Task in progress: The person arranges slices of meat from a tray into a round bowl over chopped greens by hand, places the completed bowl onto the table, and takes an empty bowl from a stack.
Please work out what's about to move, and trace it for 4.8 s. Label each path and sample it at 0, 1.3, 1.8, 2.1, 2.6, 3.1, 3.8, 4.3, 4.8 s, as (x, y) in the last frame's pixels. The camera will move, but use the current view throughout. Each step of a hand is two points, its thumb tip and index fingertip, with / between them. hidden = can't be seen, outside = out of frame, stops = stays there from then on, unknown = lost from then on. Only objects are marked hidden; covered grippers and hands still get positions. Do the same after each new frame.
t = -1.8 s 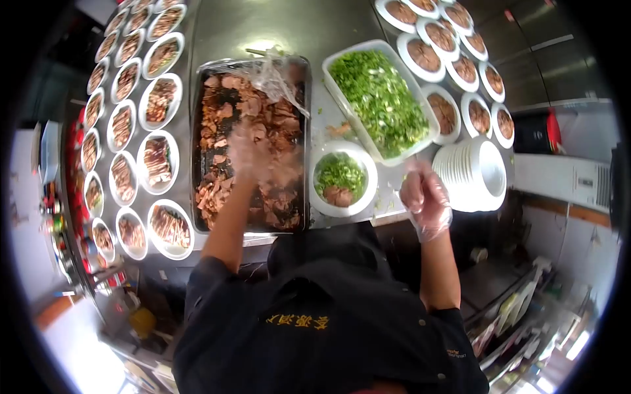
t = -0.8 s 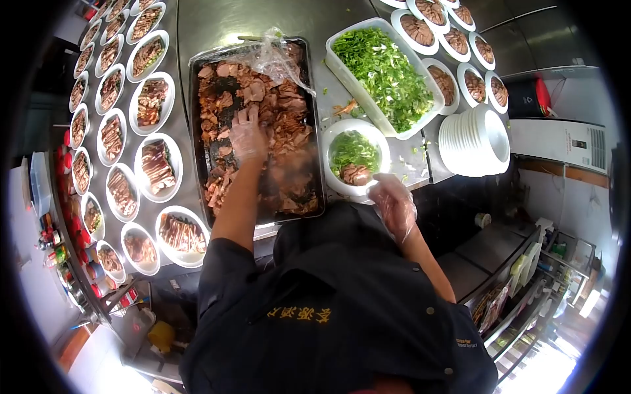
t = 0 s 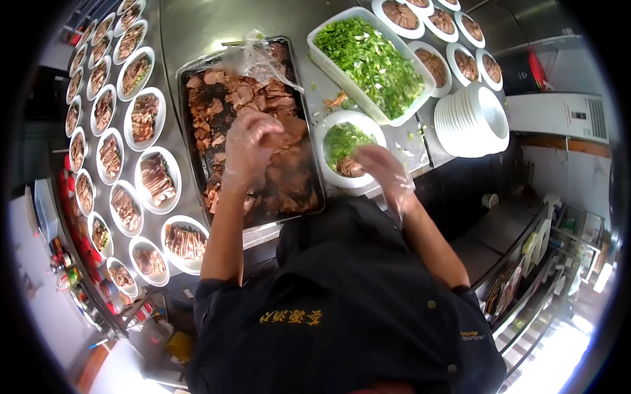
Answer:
stack of large meat slices: (268, 136) (369, 148) (375, 154) (376, 164) (379, 161) (375, 164) (385, 163) (389, 168) (378, 167)
left hand: (278, 142)/(281, 132) (355, 166)/(352, 124) (368, 168)/(368, 127) (366, 171)/(365, 132) (363, 170)/(372, 141) (341, 170)/(342, 149) (358, 169)/(364, 145) (373, 174)/(381, 152) (351, 159)/(361, 145)
right hand: (364, 159)/(358, 149) (362, 167)/(380, 137) (373, 170)/(389, 152) (387, 171)/(393, 158) (377, 172)/(391, 148) (383, 175)/(392, 155) (386, 175)/(401, 147) (386, 174)/(396, 146) (384, 176)/(399, 163)

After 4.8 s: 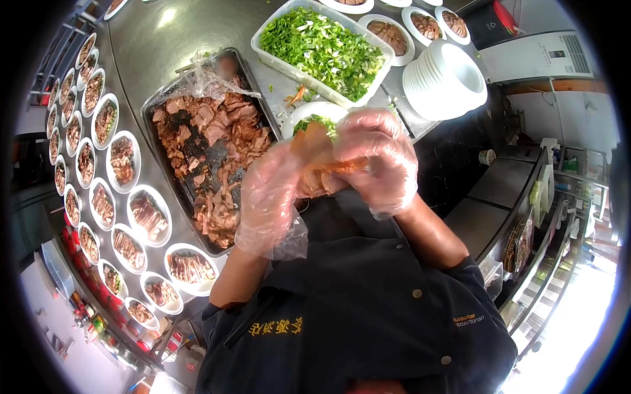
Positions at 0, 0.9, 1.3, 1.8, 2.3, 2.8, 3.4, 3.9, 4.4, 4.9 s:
white bowl with chopped greens: (314, 118) (314, 118) (314, 118) (314, 118) (314, 118) (314, 118) (314, 118) (314, 118) (337, 128) (329, 137)
stack of large meat slices: (323, 160) (329, 154) (325, 149) (310, 136) (311, 140) (320, 148) (347, 156) (366, 134) (346, 136) (345, 133)
left hand: (294, 159)/(305, 141) (317, 160)/(315, 135) (322, 157)/(319, 129) (319, 163)/(305, 132) (322, 167)/(311, 132) (322, 164)/(318, 138) (352, 172)/(325, 127) (333, 183)/(328, 182) (319, 171)/(311, 179) (331, 157)/(311, 166)
right hand: (332, 168)/(338, 152) (334, 147)/(331, 124) (332, 140)/(347, 102) (345, 150)/(352, 135) (336, 161)/(347, 147) (346, 162)/(344, 124) (354, 159)/(346, 157) (371, 132)/(365, 125) (350, 141)/(342, 130) (351, 137)/(338, 125)

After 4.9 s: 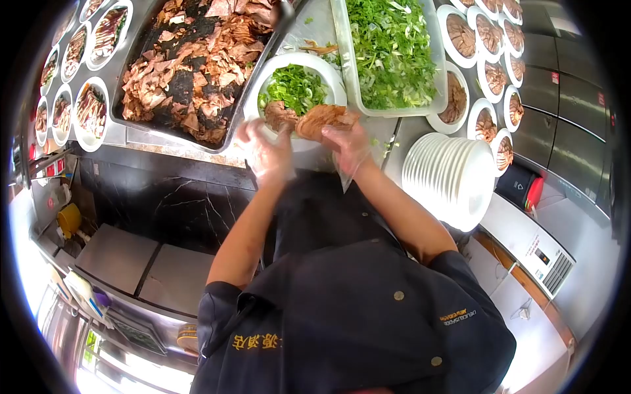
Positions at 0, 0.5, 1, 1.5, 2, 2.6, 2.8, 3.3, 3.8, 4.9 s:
stack of large meat slices: (322, 121) (306, 116) (302, 120) (293, 113) (290, 117) (281, 114) (275, 111) (267, 101) stops
bunch of meat slices: hidden hidden hidden hidden hidden hidden hidden hidden (214, 5) (126, 71)
left hand: (286, 129)/(259, 117) (268, 136)/(253, 119) (279, 131)/(275, 123) (283, 126)/(268, 104) (267, 123)/(247, 106) (279, 125)/(245, 114) (271, 116)/(252, 103) (170, 112)/(171, 102) (216, 12)/outside (100, 53)/(143, 31)
right hand: (322, 129)/(324, 108) (306, 122)/(308, 103) (300, 127)/(306, 113) (310, 121)/(304, 97) (303, 130)/(300, 104) (301, 123)/(290, 97) (294, 123)/(279, 97) (318, 122)/(324, 102) (300, 139)/(325, 143) (143, 98)/(123, 80)

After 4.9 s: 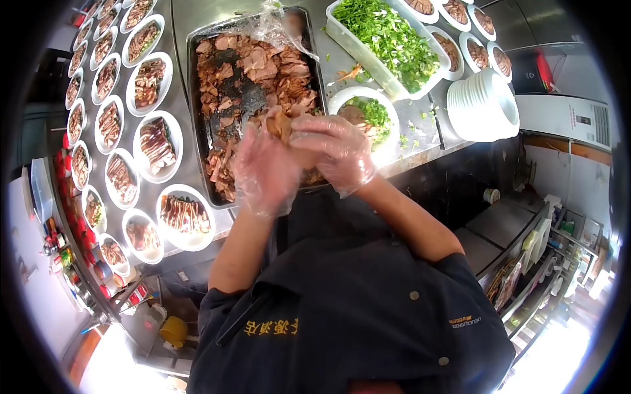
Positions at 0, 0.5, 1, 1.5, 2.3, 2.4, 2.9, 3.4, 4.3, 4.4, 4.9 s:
bunch of meat slices: (289, 136) (317, 143) (313, 156) (349, 145) (337, 138) (335, 136) (334, 140) (341, 146) (351, 159) stops
left hand: (250, 131)/(278, 106) (337, 152)/(328, 143) (329, 147)/(328, 145) (359, 147)/(357, 145) (343, 130)/(345, 114) (319, 124)/(339, 112) (344, 150)/(343, 115) (358, 162)/(355, 136) (352, 173)/(353, 120) (357, 164)/(354, 128) (345, 140)/(354, 136)
right hand: (310, 151)/(300, 140) (345, 149)/(346, 135) (378, 141)/(382, 129) (376, 146)/(380, 119) (366, 149)/(366, 139) (364, 160)/(358, 152) (363, 165)/(357, 152) (372, 161)/(359, 138) (354, 164)/(353, 154) (362, 164)/(363, 152) (372, 153)/(372, 137)

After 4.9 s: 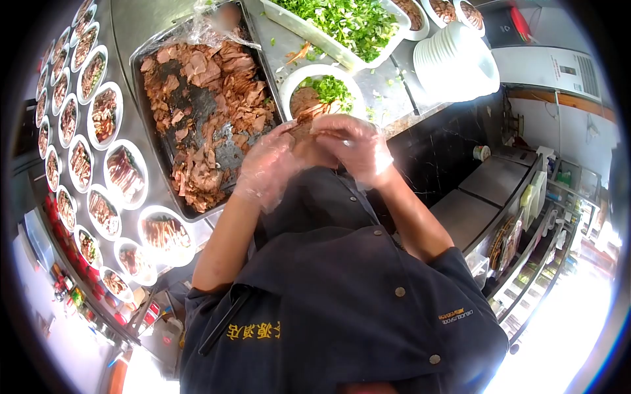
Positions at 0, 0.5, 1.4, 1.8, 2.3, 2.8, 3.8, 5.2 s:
bunch of meat slices: (312, 146) (324, 137) (366, 103) (354, 120) (349, 119) (351, 112) (323, 111) (323, 111)
small bunch of meat slices: hidden hidden hidden hidden hidden hidden (204, 67) (253, 116)
left hand: (287, 134)/(300, 124) (314, 141)/(310, 123) (321, 125)/(304, 127) (334, 132)/(317, 132) (335, 128)/(326, 116) (344, 119)/(337, 117) (204, 63)/(191, 51) (258, 114)/(265, 112)
right hand: (319, 142)/(317, 124) (325, 130)/(322, 123) (355, 117)/(350, 109) (345, 127)/(346, 114) (349, 126)/(345, 118) (351, 116)/(350, 108) (352, 114)/(357, 126) (261, 116)/(258, 98)

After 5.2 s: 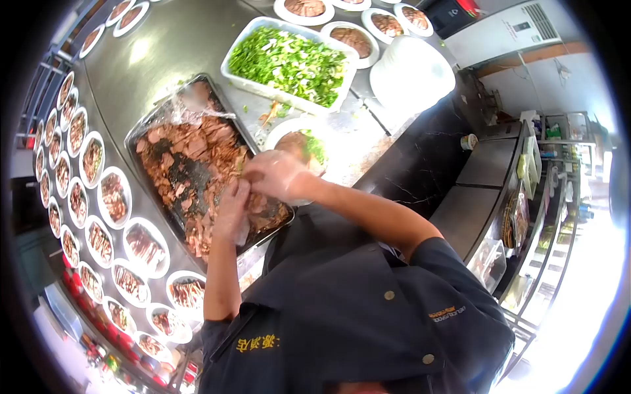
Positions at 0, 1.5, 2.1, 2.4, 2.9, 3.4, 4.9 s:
small bunch of meat slices: (245, 184) (258, 183) (297, 169) (329, 160) (316, 160) (314, 163) (312, 166)
left hand: (248, 181)/(254, 177) (257, 197)/(257, 188) (297, 189)/(289, 172) (312, 199)/(309, 195) (303, 178)/(289, 189) (307, 188)/(299, 187) (253, 205)/(250, 200)
right hand: (251, 184)/(245, 169) (275, 185)/(274, 175) (310, 180)/(308, 170) (326, 170)/(326, 164) (324, 164)/(315, 151) (319, 162)/(308, 152) (321, 155)/(311, 155)

